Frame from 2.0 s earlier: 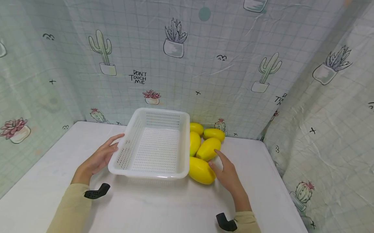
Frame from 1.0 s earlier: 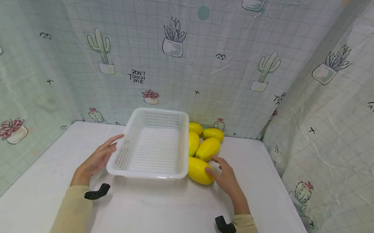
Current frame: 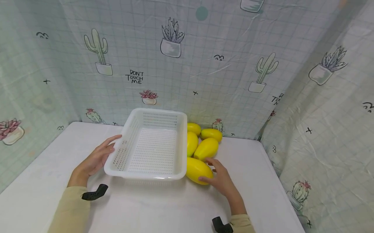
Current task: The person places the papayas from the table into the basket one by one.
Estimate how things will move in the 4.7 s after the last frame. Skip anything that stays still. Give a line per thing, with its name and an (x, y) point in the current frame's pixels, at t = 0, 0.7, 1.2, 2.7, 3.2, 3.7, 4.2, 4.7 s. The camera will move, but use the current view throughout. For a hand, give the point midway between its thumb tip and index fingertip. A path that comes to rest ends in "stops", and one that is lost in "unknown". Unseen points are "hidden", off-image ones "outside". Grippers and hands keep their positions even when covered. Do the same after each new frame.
yellow papaya: (199, 171) (199, 171) (199, 172) (201, 169) (201, 168) (203, 168) (204, 166) (205, 165)
right hand: (200, 169) (198, 171) (197, 171) (201, 169) (202, 168) (205, 167) (206, 166) (208, 165)

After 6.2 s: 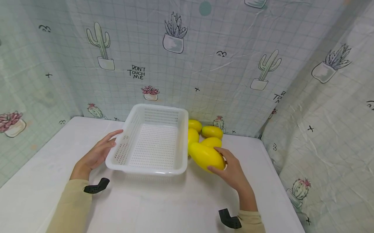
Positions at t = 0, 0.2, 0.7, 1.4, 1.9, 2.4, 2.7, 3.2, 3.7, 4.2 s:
yellow papaya: (207, 157) (208, 156) (207, 154) (203, 153) (201, 151) (198, 151) (196, 150) (193, 150) (190, 150) (187, 150)
right hand: (210, 158) (211, 157) (209, 155) (206, 154) (204, 152) (201, 152) (200, 152) (196, 150) (194, 150) (191, 151)

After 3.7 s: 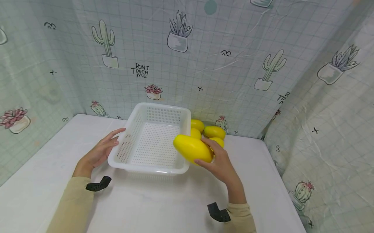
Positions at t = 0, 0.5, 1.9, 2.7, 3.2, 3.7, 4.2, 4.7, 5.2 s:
yellow papaya: (193, 150) (190, 149) (183, 149) (178, 147) (176, 148) (173, 149) (171, 149) (167, 150) (164, 151)
right hand: (197, 150) (194, 150) (185, 149) (181, 148) (178, 149) (175, 149) (173, 148) (170, 149) (167, 150)

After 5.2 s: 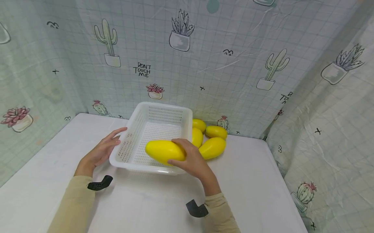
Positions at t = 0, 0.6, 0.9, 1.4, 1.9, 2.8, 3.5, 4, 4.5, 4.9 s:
yellow papaya: (165, 152) (163, 154) (163, 154) (161, 155) (161, 156) (160, 150) (166, 132) stops
right hand: (168, 151) (165, 152) (164, 153) (163, 154) (162, 155) (165, 154) (168, 152) (171, 150) (176, 148) (179, 149)

